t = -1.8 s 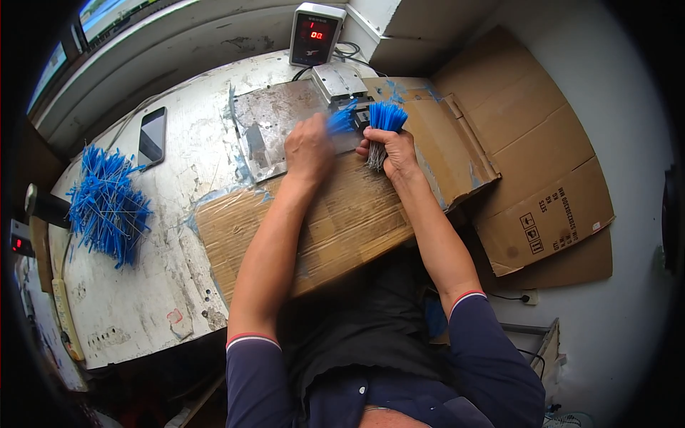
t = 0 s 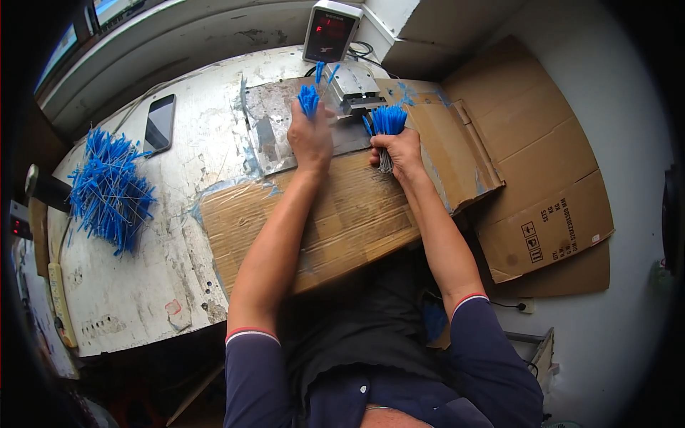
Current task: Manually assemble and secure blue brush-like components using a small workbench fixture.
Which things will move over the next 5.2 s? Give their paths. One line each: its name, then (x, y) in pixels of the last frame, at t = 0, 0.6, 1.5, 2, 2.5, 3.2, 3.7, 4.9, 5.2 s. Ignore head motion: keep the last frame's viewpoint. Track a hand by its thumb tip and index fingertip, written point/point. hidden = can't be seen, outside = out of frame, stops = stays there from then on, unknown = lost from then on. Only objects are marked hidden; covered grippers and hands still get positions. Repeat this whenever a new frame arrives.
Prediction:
loose bundle of blue-tipped wire brushes: (310, 101) (334, 106) (347, 115) (338, 107) (347, 116) (342, 112) (339, 108) stops
left hand: (321, 101)/(317, 107) (329, 110)/(321, 105) (331, 128)/(333, 121) (324, 122)/(323, 111) (330, 130)/(332, 120) (328, 126)/(329, 120) (326, 120)/(326, 109) stops

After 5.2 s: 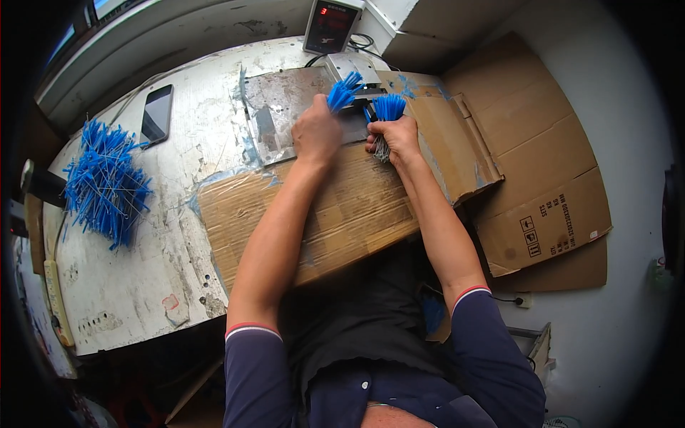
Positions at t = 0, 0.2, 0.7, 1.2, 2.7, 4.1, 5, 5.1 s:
loose bundle of blue-tipped wire brushes: (339, 96) (339, 96) (350, 104) (355, 111) (328, 90) (352, 104) (347, 96) (339, 91)
thick, even bundle of blue-tipped wire brushes: (386, 119) (388, 117) (392, 122) (392, 126) (378, 122) (395, 126) (376, 130) (386, 129)
left hand: (329, 111)/(324, 103) (328, 111)/(323, 102) (331, 117)/(332, 109) (336, 119)/(338, 116) (336, 100)/(332, 99) (333, 118)/(335, 109) (351, 106)/(346, 105) (343, 101)/(340, 101)

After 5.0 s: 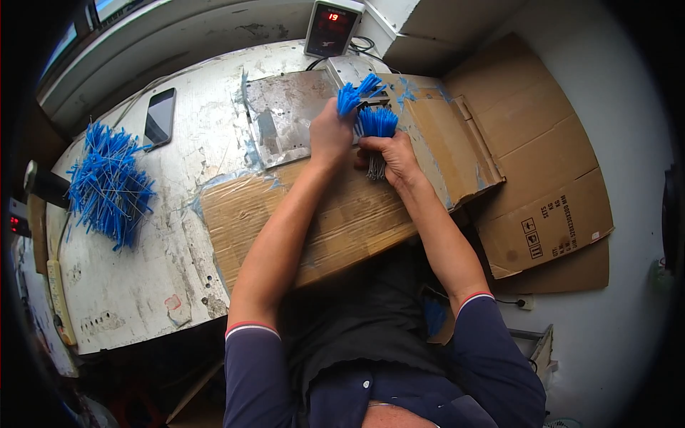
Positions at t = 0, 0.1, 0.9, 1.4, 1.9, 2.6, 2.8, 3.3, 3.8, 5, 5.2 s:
loose bundle of blue-tipped wire brushes: (349, 98) (341, 94) (324, 92) (320, 93) (350, 104) (349, 106) (338, 99) (351, 106) (354, 111) (326, 91) (307, 90)
thick, even bundle of blue-tipped wire brushes: (378, 133) (387, 131) (391, 130) (391, 126) (395, 127) (390, 123) (388, 120) (392, 123) (391, 128) (390, 134) (409, 132)
left hand: (353, 109)/(348, 107) (345, 104)/(342, 103) (334, 101)/(330, 103) (326, 97)/(318, 101) (333, 115)/(335, 109) (331, 119)/(332, 114) (323, 113)/(323, 108) (333, 117)/(335, 108) (334, 123)/(337, 115) (335, 100)/(333, 102) (322, 96)/(318, 96)
right hand: (362, 138)/(366, 136) (370, 133)/(372, 132) (371, 136)/(376, 131) (375, 130)/(380, 127) (379, 128)/(385, 126) (373, 130)/(380, 130) (369, 127)/(377, 130) (376, 123)/(378, 126) (373, 131)/(374, 130) (375, 131)/(374, 132) (399, 125)/(398, 129)

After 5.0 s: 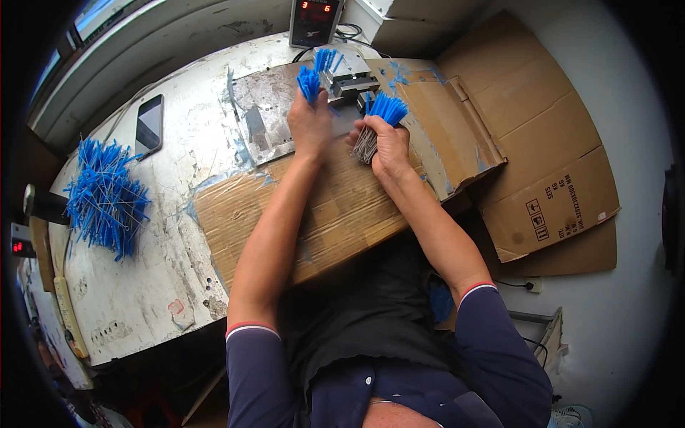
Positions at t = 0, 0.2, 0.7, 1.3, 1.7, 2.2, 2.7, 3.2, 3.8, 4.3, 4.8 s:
loose bundle of blue-tipped wire brushes: (311, 82) (292, 83) (316, 83) (294, 84) (298, 85) (336, 93) (344, 99) (322, 87) (332, 92) (336, 92) (340, 94)
thick, even bundle of blue-tipped wire brushes: (381, 120) (401, 117) (379, 119) (384, 116) (385, 114) (388, 114) (388, 117) (381, 108) (382, 110) (372, 108) (368, 116)
left hand: (322, 91)/(320, 92) (307, 88)/(304, 88) (328, 93)/(326, 93) (302, 87)/(301, 90) (305, 88)/(300, 90) (323, 105)/(321, 95) (327, 110)/(327, 107) (310, 104)/(309, 99) (320, 106)/(316, 100) (333, 108)/(329, 103) (337, 112)/(335, 106)
right hand: (366, 118)/(364, 120) (390, 110)/(389, 115) (359, 125)/(362, 119) (368, 120)/(371, 118) (367, 117)/(370, 115) (372, 115)/(376, 114) (370, 121)/(374, 118) (363, 114)/(369, 116) (358, 106)/(365, 106) (347, 106)/(354, 102) (346, 112)/(350, 108)

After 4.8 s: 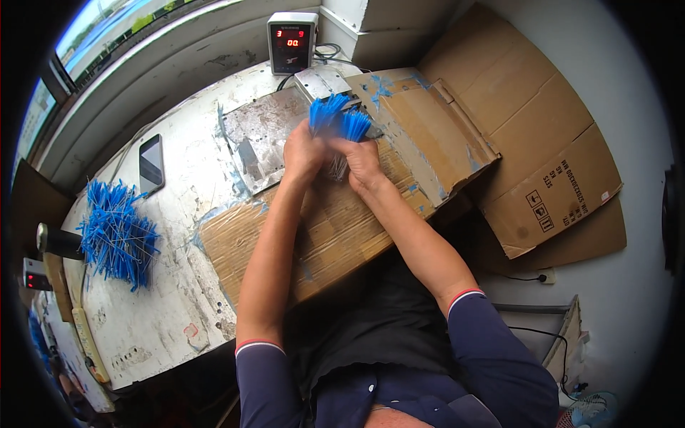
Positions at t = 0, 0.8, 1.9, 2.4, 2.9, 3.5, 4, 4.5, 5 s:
loose bundle of blue-tipped wire brushes: (323, 116) (313, 120) (317, 122) (303, 117) (292, 114) (281, 117) (285, 117) (324, 124) (329, 128)
thick, even bundle of blue-tipped wire brushes: (351, 134) (374, 128) (370, 130) (365, 135) (368, 134) (368, 130) (366, 128) (370, 130) (375, 134)
left hand: (323, 134)/(320, 128) (330, 132)/(329, 137) (333, 136)/(335, 139) (321, 125)/(325, 126) (315, 118)/(315, 125) (296, 116)/(300, 119) (293, 118)/(290, 119) (311, 139)/(313, 129) (311, 142)/(313, 131)
right hand: (330, 133)/(334, 129) (361, 124)/(360, 121) (355, 129)/(356, 130) (345, 138)/(346, 138) (349, 136)/(351, 137) (347, 139)/(354, 135) (346, 136)/(352, 133) (352, 136)/(354, 133) (354, 139)/(356, 135)

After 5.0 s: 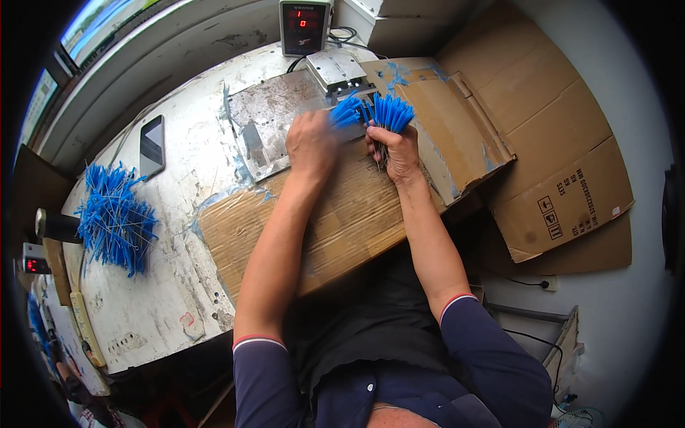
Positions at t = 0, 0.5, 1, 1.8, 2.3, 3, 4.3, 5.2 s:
loose bundle of blue-tipped wire brushes: (341, 114) (318, 101) (319, 102) (335, 109) (317, 102) (333, 108) (337, 113) (345, 114)
thick, even bundle of blue-tipped wire brushes: (390, 124) (377, 115) (375, 112) (389, 119) (380, 116) (379, 116) (390, 111) (390, 112)
left hand: (322, 128)/(325, 117) (310, 116)/(308, 110) (309, 113)/(307, 103) (319, 121)/(319, 113) (309, 118)/(305, 111) (315, 118)/(314, 111) (335, 127)/(336, 123) (348, 125)/(343, 127)
right hand: (368, 128)/(370, 124) (357, 121)/(365, 118) (355, 116)/(363, 115) (367, 123)/(371, 120) (361, 121)/(367, 120) (364, 117)/(367, 116) (369, 110)/(374, 109) (371, 113)/(371, 110)

